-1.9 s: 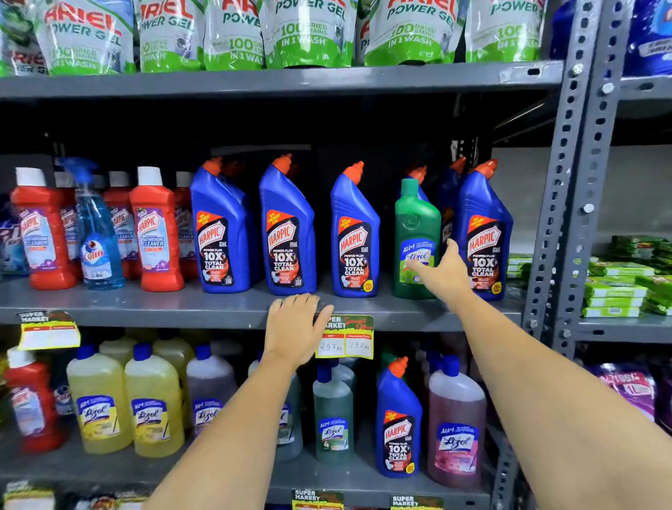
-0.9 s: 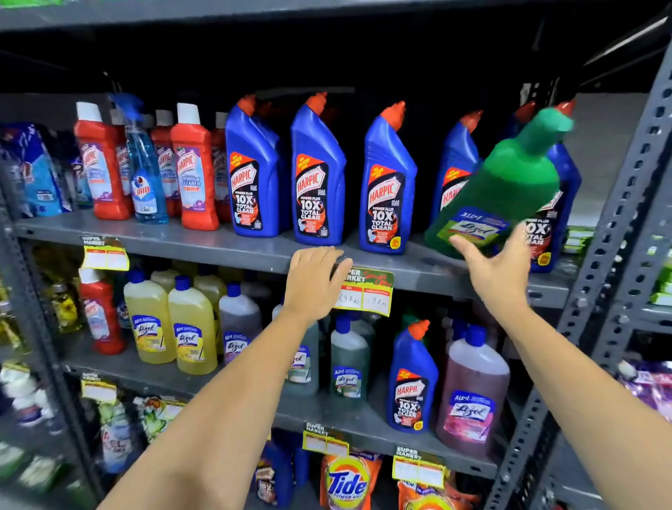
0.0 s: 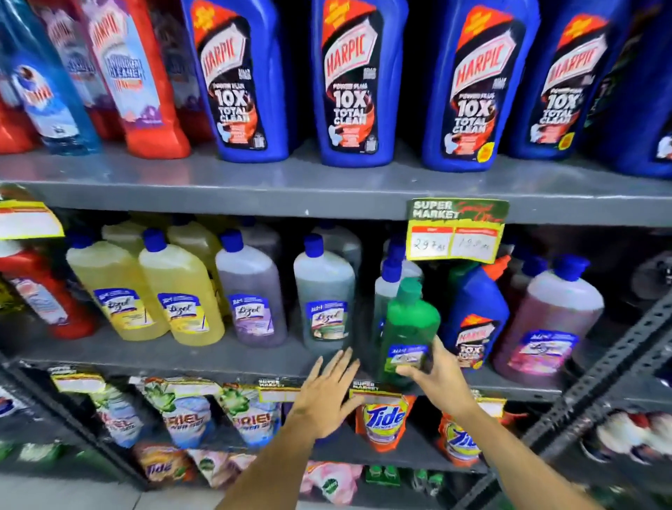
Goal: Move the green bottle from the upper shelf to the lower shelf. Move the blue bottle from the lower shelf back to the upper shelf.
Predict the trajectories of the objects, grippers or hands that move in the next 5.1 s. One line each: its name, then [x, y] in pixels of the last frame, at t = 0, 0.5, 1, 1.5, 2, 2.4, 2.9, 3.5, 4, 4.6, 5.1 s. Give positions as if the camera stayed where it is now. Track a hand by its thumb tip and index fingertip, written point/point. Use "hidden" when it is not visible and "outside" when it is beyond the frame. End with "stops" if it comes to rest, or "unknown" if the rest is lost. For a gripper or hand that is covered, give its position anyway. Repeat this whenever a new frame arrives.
blue Harpic toilet cleaner bottle: [475, 317] [475, 317] [475, 313] [489, 326] outside [638, 42] [613, 47] [604, 44] [603, 42] [607, 45] [611, 36]
left hand: [365, 392]/[355, 358] [360, 399]/[350, 373] [361, 395]/[350, 369] [358, 371]/[365, 339] [434, 187]/[411, 177] [431, 187]/[411, 183] [431, 186]/[411, 183] [429, 186]/[411, 182] [430, 186]/[410, 183] [427, 184]/[415, 175] [380, 293]/[378, 257]
right hand: [397, 372]/[408, 339] [398, 369]/[414, 345] [436, 327]/[506, 312] [446, 340]/[500, 329] [602, 188]/outside [580, 39]/[661, 47] [525, 158]/[627, 91] [518, 143]/[627, 94] [516, 147]/[606, 110] [521, 144]/[651, 83] [491, 283]/[512, 257]

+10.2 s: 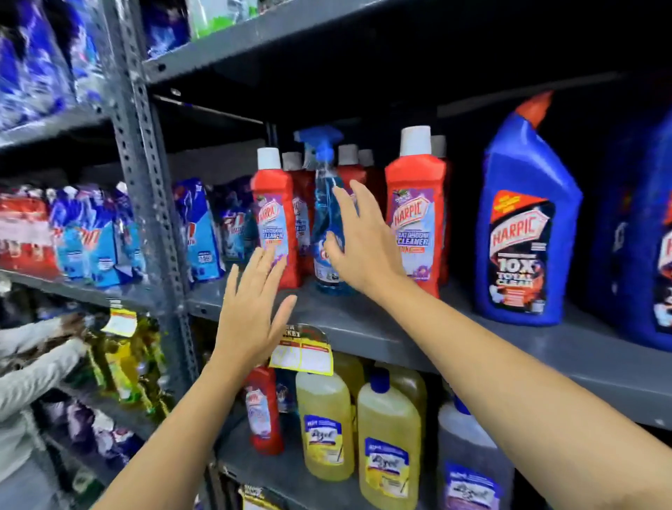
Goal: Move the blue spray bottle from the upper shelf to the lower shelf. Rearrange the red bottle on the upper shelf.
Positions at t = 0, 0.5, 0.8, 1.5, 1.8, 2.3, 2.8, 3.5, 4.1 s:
blue Colin spray bottle: [329, 216] [333, 218] [328, 215] [248, 362] [279, 421] [288, 428] [287, 431] [228, 429] [228, 429]
red Harpic bathroom cleaner bottle: [261, 405] [261, 405] [261, 405] [261, 405] [261, 405] [261, 405] [261, 405] [261, 405] [271, 394]
left hand: [291, 294]/[282, 259] [271, 298]/[280, 294] [271, 302]/[275, 303] [257, 419]/[267, 389] [276, 471]/[281, 465] [268, 495]/[286, 459] [266, 498]/[285, 459] [268, 497]/[284, 459] [273, 499]/[283, 461]
right hand: [333, 232]/[343, 186] [312, 234]/[342, 218] [310, 236]/[340, 217] [260, 416]/[282, 363] [278, 453]/[310, 412] [293, 460]/[311, 428] [297, 454]/[322, 429] [277, 410]/[286, 404] [247, 398]/[272, 383]

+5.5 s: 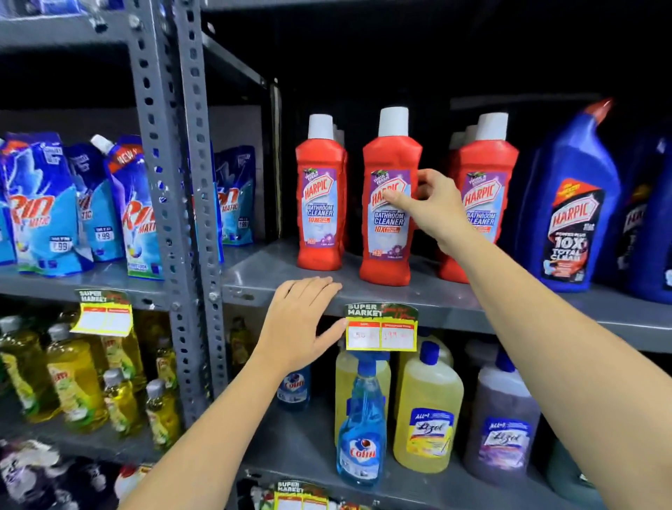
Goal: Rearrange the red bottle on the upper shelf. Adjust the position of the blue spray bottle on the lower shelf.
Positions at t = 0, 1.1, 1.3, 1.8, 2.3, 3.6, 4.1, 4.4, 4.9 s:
blue Colin spray bottle: [362, 423] [362, 423] [362, 423] [362, 423] [362, 423] [362, 423] [345, 415] [322, 407] [290, 389]
red Harpic bathroom cleaner bottle: [390, 202] [388, 198] [388, 198] [387, 198] [387, 198] [382, 215] stops
left hand: [345, 317]/[336, 286] [346, 315]/[337, 286] [347, 314]/[338, 286] [348, 313]/[338, 286] [348, 313]/[338, 286] [306, 466]/[300, 431] [301, 498]/[295, 461] [304, 498]/[295, 459] [301, 506]/[292, 462]
right hand: [384, 193]/[402, 184] [386, 258]/[397, 234] [389, 259]/[396, 236] [388, 258]/[394, 234] [388, 258]/[394, 232] [370, 426]/[391, 398] [352, 443]/[366, 420] [329, 439]/[344, 416] [297, 418]/[314, 404]

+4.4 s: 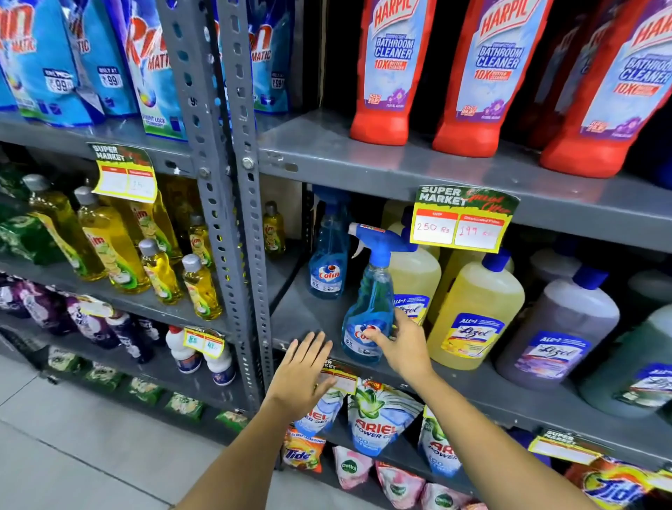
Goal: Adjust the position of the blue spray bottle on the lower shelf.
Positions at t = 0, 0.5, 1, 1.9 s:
blue Colin spray bottle: [371, 301] [335, 279] [316, 273] [315, 273]
right hand: [366, 329]/[382, 310] [334, 306]/[351, 296] [316, 300]/[330, 282] [316, 300]/[331, 282]

